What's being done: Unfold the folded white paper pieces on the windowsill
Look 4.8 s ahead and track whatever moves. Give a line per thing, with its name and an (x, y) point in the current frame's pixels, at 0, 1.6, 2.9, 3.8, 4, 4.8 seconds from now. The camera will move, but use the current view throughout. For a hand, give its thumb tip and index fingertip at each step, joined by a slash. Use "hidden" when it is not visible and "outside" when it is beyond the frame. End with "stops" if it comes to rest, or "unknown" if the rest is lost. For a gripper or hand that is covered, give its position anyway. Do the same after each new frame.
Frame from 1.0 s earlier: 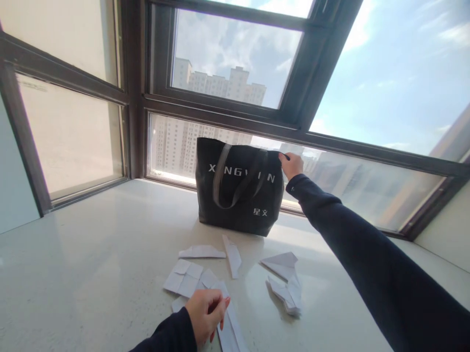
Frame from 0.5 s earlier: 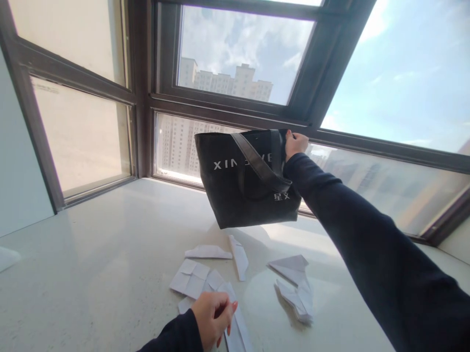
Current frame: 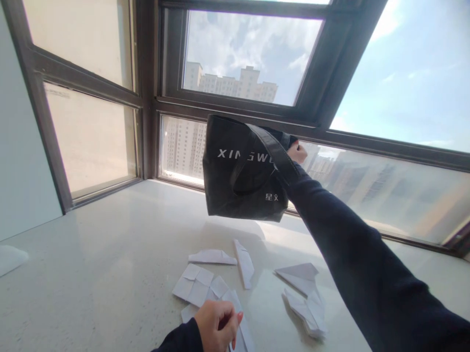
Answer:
black XINGWEN tote bag: (246, 170) (246, 186) (249, 189) stops
left hand: (245, 311)/(231, 339) (246, 311)/(232, 339) (240, 313)/(228, 339) (236, 329)/(220, 347) stops
right hand: (288, 141)/(286, 145) (290, 160)/(280, 169) (246, 340)/(244, 309) (248, 333)/(244, 303) (249, 336)/(245, 305) (245, 347)/(243, 306)

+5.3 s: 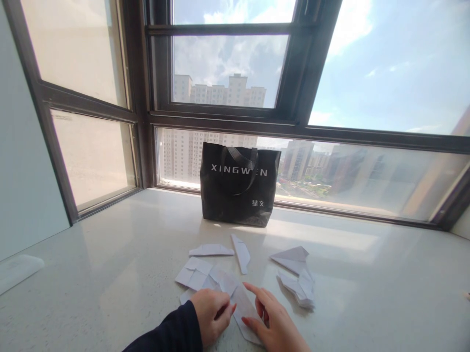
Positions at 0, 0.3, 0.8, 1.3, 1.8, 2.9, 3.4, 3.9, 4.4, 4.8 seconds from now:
long folded white paper: (246, 313) (246, 313) (247, 314) (247, 311) (249, 299) (252, 280) (248, 287) (246, 288) (246, 290) (263, 274)
long folded white paper: (211, 250) (211, 250) (211, 250) (211, 250) (211, 250) (211, 250) (212, 258) (209, 258) (212, 238) (225, 264)
left hand: (234, 307)/(223, 323) (234, 307)/(223, 323) (234, 308)/(222, 323) (235, 306)/(221, 322) (229, 292)/(220, 313) (195, 257)/(198, 245) (197, 263)/(204, 255) (197, 257)/(203, 257) (209, 252)/(204, 248) (235, 284)/(230, 277)
right hand: (249, 320)/(242, 287) (249, 317)/(241, 289) (252, 315)/(242, 289) (254, 307)/(246, 287) (261, 298)/(253, 283) (266, 291)/(263, 273) (262, 294)/(259, 274) (259, 294)/(256, 275) (259, 297)/(254, 277) (278, 291)/(277, 270)

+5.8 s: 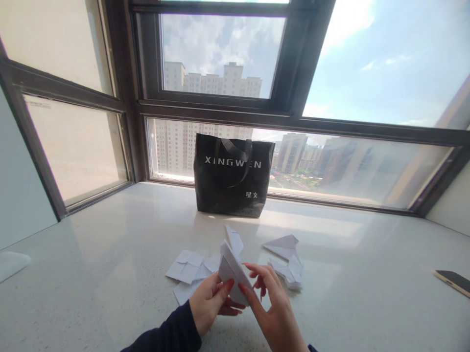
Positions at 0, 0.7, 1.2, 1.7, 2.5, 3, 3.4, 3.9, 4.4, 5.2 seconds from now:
long folded white paper: (235, 275) (249, 263) (254, 253) (219, 243) (241, 269) (235, 276) (227, 285) (233, 288) (235, 290) (303, 311)
long folded white paper: (231, 267) (249, 261) (253, 253) (219, 243) (241, 267) (235, 274) (227, 283) (233, 286) (235, 289) (303, 309)
long folded white paper: (235, 241) (235, 241) (235, 241) (235, 241) (239, 265) (234, 270) (227, 281) (233, 284) (235, 288) (302, 307)
left hand: (235, 282)/(239, 277) (201, 253)/(205, 245) (220, 289)/(217, 261) (211, 277)/(204, 248) (239, 288)/(228, 255) (212, 281)/(222, 280) (207, 279)/(219, 282) (229, 295)/(228, 283) (232, 295)/(224, 294) (200, 247)/(200, 255)
right hand: (248, 287)/(246, 268) (259, 273)/(255, 271) (264, 266)/(259, 265) (230, 245)/(229, 246) (249, 272)/(246, 279) (258, 282)/(252, 283) (251, 290)/(246, 294) (247, 293)/(234, 286) (246, 296)/(237, 288) (315, 305)/(316, 301)

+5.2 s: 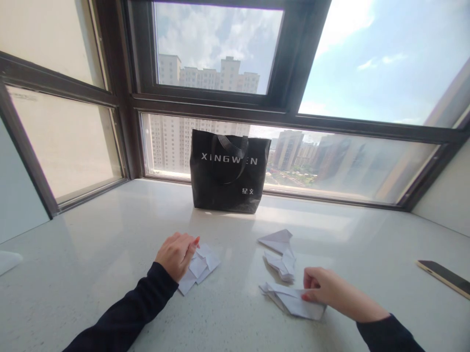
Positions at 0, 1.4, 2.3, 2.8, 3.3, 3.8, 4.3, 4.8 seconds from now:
square folded white paper: (187, 259) (229, 280) (221, 287) (223, 284) (226, 279) stops
square folded white paper: (188, 280) (188, 280) (187, 278) (202, 269) (208, 270) (214, 274) (227, 276) (226, 279)
left hand: (196, 242)/(196, 251) (231, 301)/(243, 281) (193, 255)/(180, 260) (209, 254)/(203, 242) (212, 264)/(215, 257) (222, 275)/(221, 259) (220, 285)/(226, 255) (224, 276)/(223, 251)
right hand: (307, 295)/(307, 292) (241, 274)/(228, 284) (232, 287)/(230, 299) (235, 287)/(232, 290) (237, 284)/(235, 285) (239, 282)/(236, 281) (239, 280)/(237, 283) (241, 277)/(243, 268)

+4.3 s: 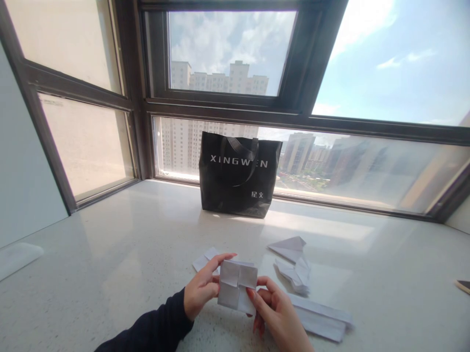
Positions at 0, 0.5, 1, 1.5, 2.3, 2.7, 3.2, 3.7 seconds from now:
square folded white paper: (238, 286) (237, 286) (239, 290) (239, 295) (235, 311) (239, 302) (244, 293) (251, 294)
square folded white paper: (238, 284) (237, 286) (239, 290) (239, 295) (235, 311) (239, 302) (244, 293) (251, 294)
square folded white paper: (207, 261) (207, 261) (207, 261) (207, 261) (211, 266) (208, 268) (216, 260) (232, 284)
left hand: (229, 292)/(235, 260) (233, 282)/(232, 256) (235, 287)/(234, 260) (236, 291)/(236, 263) (210, 272)/(206, 246) (203, 265)/(207, 253) (210, 252)/(219, 251) (237, 280)/(227, 271)
right hand: (249, 288)/(246, 291) (251, 285)/(252, 275) (253, 286)/(250, 280) (248, 291)/(247, 298) (241, 297)/(244, 306) (248, 294)/(252, 303) (253, 285)/(257, 298) (252, 287)/(254, 296)

